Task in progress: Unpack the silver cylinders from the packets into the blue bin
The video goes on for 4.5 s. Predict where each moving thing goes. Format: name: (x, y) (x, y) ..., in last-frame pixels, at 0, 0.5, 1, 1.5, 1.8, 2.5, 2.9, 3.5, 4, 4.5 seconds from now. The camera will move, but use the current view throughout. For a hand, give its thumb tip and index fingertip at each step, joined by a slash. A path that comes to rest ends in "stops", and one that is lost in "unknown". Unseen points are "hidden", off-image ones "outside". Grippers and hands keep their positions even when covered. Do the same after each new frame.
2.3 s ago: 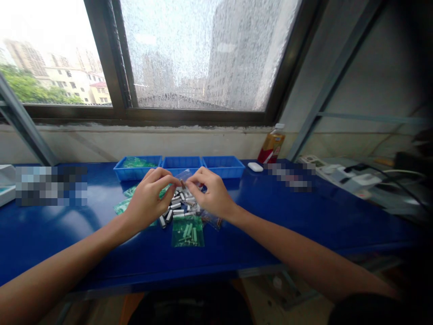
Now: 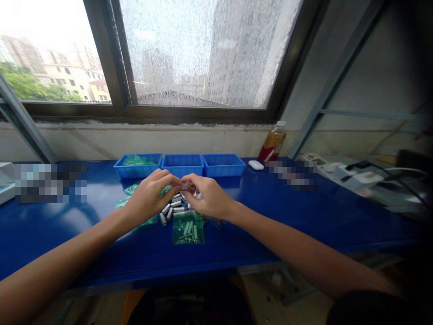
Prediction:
small clear plastic packet: (185, 186) (183, 184) (177, 189) (210, 172) (225, 164) stops
silver cylinder: hidden hidden hidden hidden hidden hidden (181, 184) (177, 192) (181, 187) (183, 188)
left hand: (179, 187)/(180, 187) (180, 187)/(179, 188) (170, 182)/(175, 187) (173, 183)/(176, 188) (171, 185)/(175, 190) (174, 186)/(179, 182) (178, 190)/(181, 183) (172, 192)/(176, 192) (182, 192)/(180, 193) (182, 193)/(182, 185)
right hand: (187, 192)/(180, 183) (191, 189)/(181, 185) (179, 190)/(178, 189) (222, 155)/(225, 144) (182, 196)/(180, 190) (179, 201)/(180, 198) (183, 186)/(183, 182) (180, 204)/(178, 207) (183, 184)/(181, 184) (187, 182)/(189, 191)

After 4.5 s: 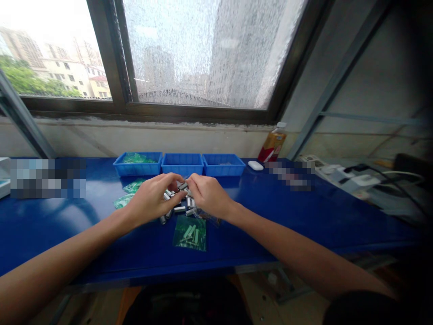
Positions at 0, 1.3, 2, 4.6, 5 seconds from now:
silver cylinder: (183, 187) (181, 184) (204, 162) hidden hidden
left hand: (183, 192)/(183, 184) (181, 187)/(181, 184) (183, 208)/(180, 206) unknown
right hand: (187, 181)/(189, 190) (185, 185)/(185, 190) (205, 161)/(206, 162) (188, 185)/(184, 183) (190, 178)/(187, 182)

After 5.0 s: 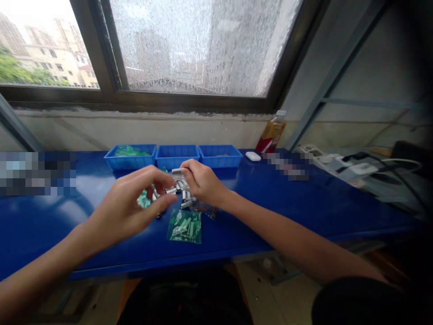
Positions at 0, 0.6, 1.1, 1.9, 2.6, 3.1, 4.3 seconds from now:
silver cylinder: (177, 171) (176, 173) (176, 172) (177, 170) (198, 156) hidden hidden
right hand: (183, 170)/(181, 174) (179, 179)/(178, 171) (180, 173)/(181, 175) (180, 173)/(181, 171) (198, 156)/(197, 154) (199, 161)/(198, 165) (178, 175)/(180, 178)

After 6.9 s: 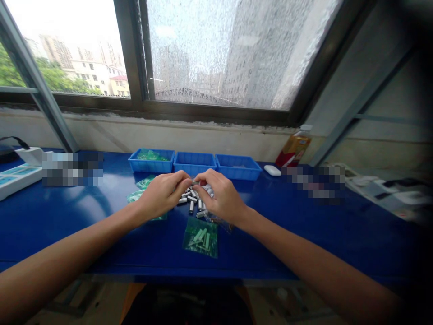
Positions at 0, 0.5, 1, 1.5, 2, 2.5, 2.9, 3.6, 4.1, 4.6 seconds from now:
silver cylinder: (193, 182) (194, 185) (194, 182) (193, 181) (213, 165) hidden hidden hidden hidden hidden
left hand: (191, 182)/(190, 184) (190, 183)/(187, 191) (189, 182)/(188, 188) (192, 184)/(191, 182) (185, 196)/(178, 198) (182, 196)/(180, 197) (184, 184)/(183, 188) (189, 184)/(190, 183) (193, 189)/(192, 182) (192, 186)/(190, 184)
right hand: (195, 186)/(196, 184) (194, 191)/(196, 185) (194, 192)/(195, 182) (196, 187)/(196, 184) (215, 167)/(216, 167) (214, 166)/(217, 165) (193, 191)/(191, 183) (194, 188)/(195, 185) (196, 186)/(195, 186) (198, 185)/(195, 182)

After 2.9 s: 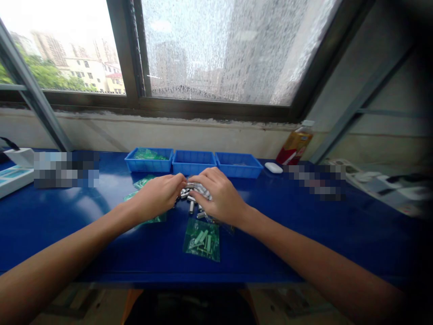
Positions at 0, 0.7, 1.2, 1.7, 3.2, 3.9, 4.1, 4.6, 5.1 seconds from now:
silver cylinder: (189, 185) (193, 184) (193, 184) (192, 182) (196, 183) (192, 184) (203, 169) (212, 163) hidden
left hand: (184, 185)/(183, 189) (189, 185)/(189, 184) (194, 189)/(192, 182) (192, 186)/(190, 184) (191, 185)/(190, 185) (188, 185)/(186, 188) (175, 195)/(175, 198) (178, 205)/(180, 207) (188, 187)/(191, 184)
right hand: (193, 192)/(191, 183) (194, 189)/(195, 185) (196, 187)/(195, 186) (198, 185)/(195, 183) (196, 189)/(195, 181) (196, 188)/(195, 183) (205, 173)/(206, 172) (212, 164)/(216, 164) (189, 195)/(192, 187)

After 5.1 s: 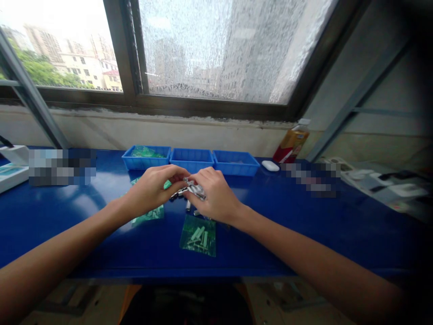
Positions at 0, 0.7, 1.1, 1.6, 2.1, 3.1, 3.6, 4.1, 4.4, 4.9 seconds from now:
silver cylinder: (187, 180) (190, 179) (190, 179) (191, 182) (190, 180) (190, 180) (198, 184) (200, 180) (199, 179) (192, 179)
right hand: (186, 192)/(189, 184) (188, 188)/(191, 192) (192, 185)/(192, 187) (193, 184)/(196, 194) (192, 186)/(193, 184) (194, 185)/(196, 187) (198, 188)/(205, 195) (202, 180)/(210, 191) (205, 172)/(208, 187) (193, 186)/(192, 174)

